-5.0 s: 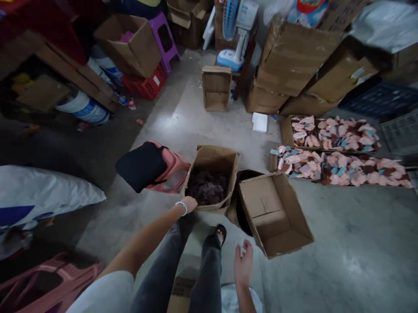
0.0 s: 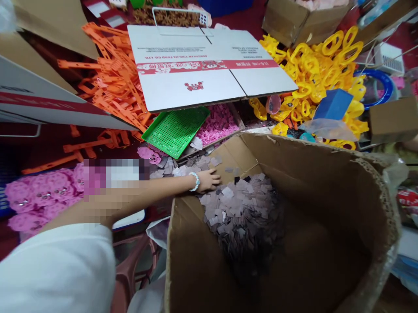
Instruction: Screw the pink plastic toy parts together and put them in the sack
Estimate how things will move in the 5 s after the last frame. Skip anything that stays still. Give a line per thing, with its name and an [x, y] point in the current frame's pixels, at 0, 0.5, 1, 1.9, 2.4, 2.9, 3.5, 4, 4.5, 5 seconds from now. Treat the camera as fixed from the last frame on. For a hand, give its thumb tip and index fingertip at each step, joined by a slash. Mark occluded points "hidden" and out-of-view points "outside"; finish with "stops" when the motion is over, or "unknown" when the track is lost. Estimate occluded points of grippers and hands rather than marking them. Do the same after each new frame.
open brown cardboard box: hidden hidden [278, 255] [267, 262] [273, 261] [279, 258] [274, 261] [277, 270] [285, 284] [278, 311]
pile of grey paper scraps: [195, 168] [186, 169] [174, 175] [177, 175] [182, 171] [180, 168] [175, 176] [184, 176] stops
left hand: [207, 192]/[212, 193] [185, 177]/[190, 167] [193, 181]/[191, 176] [191, 195]/[197, 195] [198, 186]/[199, 182] [209, 152]/[209, 143] [202, 178]/[208, 172] [211, 199]/[212, 196] [184, 190]/[187, 182] [188, 181]/[185, 173]

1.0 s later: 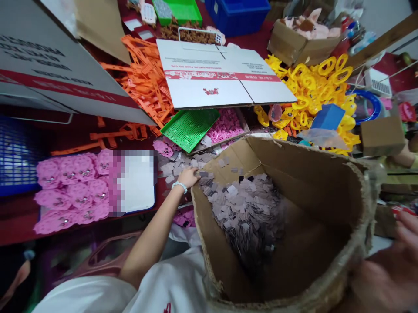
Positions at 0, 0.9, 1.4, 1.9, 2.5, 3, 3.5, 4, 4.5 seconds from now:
open brown cardboard box: [278, 222] [269, 224] [274, 222] [279, 219] [275, 221] [277, 227] [283, 235] [276, 261] [281, 283]
pile of grey paper scraps: [184, 167] [188, 166] [192, 164] [189, 161] [186, 167] [193, 169] [190, 168] [192, 169] hidden
left hand: [201, 174]/[199, 169] [199, 185]/[204, 186] [206, 178]/[206, 175] [216, 149]/[217, 142] [209, 171]/[215, 166] [216, 192]/[217, 189] [193, 181]/[196, 174] [197, 173]/[194, 166] unknown
right hand: [336, 249]/[366, 230] [296, 219]/[291, 214] [296, 215]/[293, 211] [302, 214]/[298, 210] [299, 216]/[295, 211] [300, 220]/[296, 216] [303, 216]/[301, 212] [302, 250]/[301, 251] [312, 272]/[322, 286]

